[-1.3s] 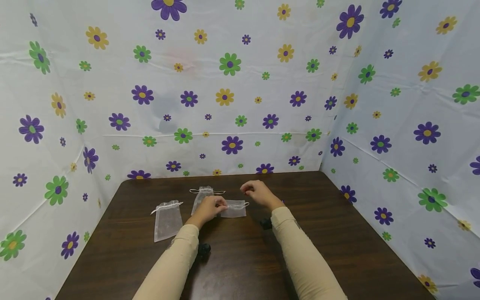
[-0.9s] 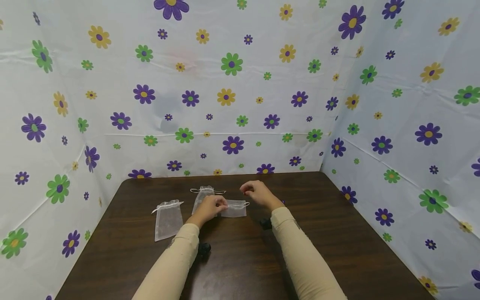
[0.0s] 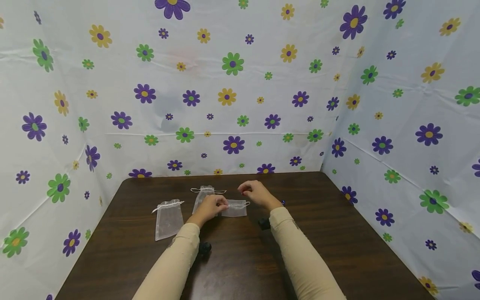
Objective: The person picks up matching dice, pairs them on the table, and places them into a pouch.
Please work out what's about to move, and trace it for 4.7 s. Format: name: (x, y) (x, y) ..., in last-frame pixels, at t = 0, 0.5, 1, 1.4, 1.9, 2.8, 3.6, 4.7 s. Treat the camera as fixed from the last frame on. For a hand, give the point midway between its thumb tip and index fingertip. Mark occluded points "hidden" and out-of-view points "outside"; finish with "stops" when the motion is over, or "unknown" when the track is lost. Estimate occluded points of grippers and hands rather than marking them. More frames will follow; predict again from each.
sheer white drawstring pouch: (235, 208) (235, 208) (234, 208) (234, 209) (231, 207) (232, 207) (232, 206) (233, 199)
red die: (242, 193) (240, 193) (237, 195) (235, 195) (234, 212) (233, 212) (235, 208) (238, 206)
left hand: (227, 209) (227, 209) (226, 209) (225, 209) (224, 208) (225, 207) (225, 205) (227, 194)
right hand: (240, 193) (238, 193) (235, 195) (233, 196) (233, 196) (238, 207) (239, 203) (242, 192)

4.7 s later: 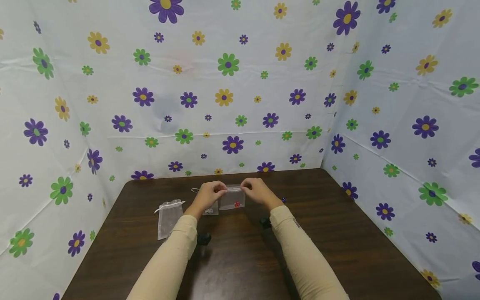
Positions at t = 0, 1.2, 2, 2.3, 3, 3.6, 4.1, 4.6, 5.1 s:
red die: (237, 204) (232, 216) (232, 211) (235, 207) hidden hidden hidden hidden hidden
left hand: (226, 193) (226, 194) (227, 188) (227, 193) (226, 203) stops
right hand: (241, 190) (241, 193) (243, 189) (244, 192) (242, 203) (257, 194) (274, 201) (276, 206) (275, 206)

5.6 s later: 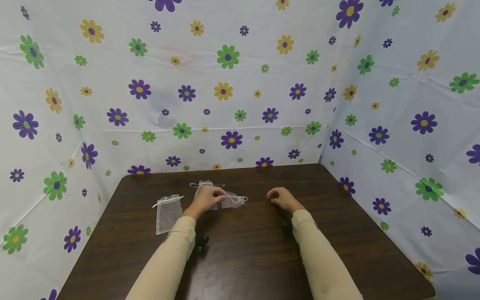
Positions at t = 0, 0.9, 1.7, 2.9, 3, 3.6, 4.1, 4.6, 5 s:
red die: (270, 200) (268, 196) (264, 194) (259, 190) (258, 191) (254, 191) (250, 191) (247, 187) (244, 185)
right hand: (270, 201) (268, 197) (264, 195) (258, 192) (257, 191) (252, 192) (249, 191) (245, 188) (241, 187)

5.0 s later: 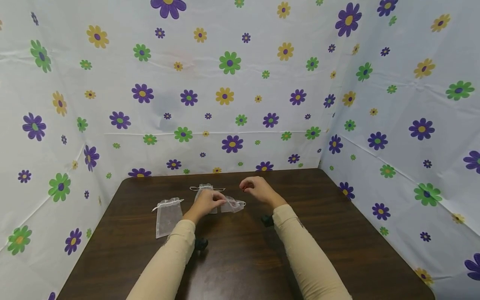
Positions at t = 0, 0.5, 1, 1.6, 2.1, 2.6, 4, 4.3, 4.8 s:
red die: (245, 188) (237, 190) (235, 194) hidden hidden (264, 179) (252, 173) (239, 175) (236, 183)
right hand: (242, 190) (235, 192) (232, 195) (233, 197) (245, 184) (265, 179) (252, 173) (240, 174) (235, 183)

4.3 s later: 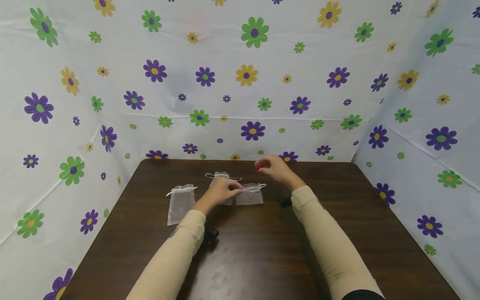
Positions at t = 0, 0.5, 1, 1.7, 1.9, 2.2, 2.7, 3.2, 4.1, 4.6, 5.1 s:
sheer white drawstring pouch: (250, 195) (249, 193) (248, 194) (244, 193) (242, 190) (243, 185) (245, 185) (250, 183) (253, 177) stops
sheer white drawstring pouch: (181, 204) (181, 204) (181, 204) (181, 204) (181, 204) (181, 204) (181, 204) (181, 204) (181, 204) (185, 202) (179, 190)
red die: (250, 197) (249, 196) (248, 197) (247, 202) (245, 199) (243, 197) (245, 196) (249, 193) (252, 186) stops
red die: (257, 169) (253, 178) (253, 174) (249, 201) (247, 199) (248, 198) (249, 198) (255, 194) (256, 189) stops
left hand: (243, 192) (241, 192) (241, 192) (240, 188) (238, 183) (237, 173) (236, 172) (233, 174) (171, 177) (170, 204) (166, 193)
right hand: (258, 168) (251, 178) (251, 174) (248, 189) (250, 189) (253, 177) (258, 174) (267, 174) (262, 170) (194, 197) (186, 190)

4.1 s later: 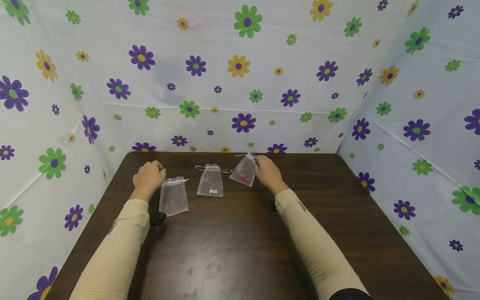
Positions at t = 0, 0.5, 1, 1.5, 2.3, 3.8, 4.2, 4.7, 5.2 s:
sheer white drawstring pouch: (174, 197) (173, 197) (164, 185) (165, 197) (166, 202) (167, 200) (166, 201) stops
left hand: (161, 171) (160, 198) (156, 187) (158, 205) (157, 210) (157, 200) (165, 191) (163, 202) (164, 202)
right hand: (254, 162) (185, 191) (177, 183) (185, 204) (183, 207) (183, 206) (184, 205) (183, 206) (193, 196)

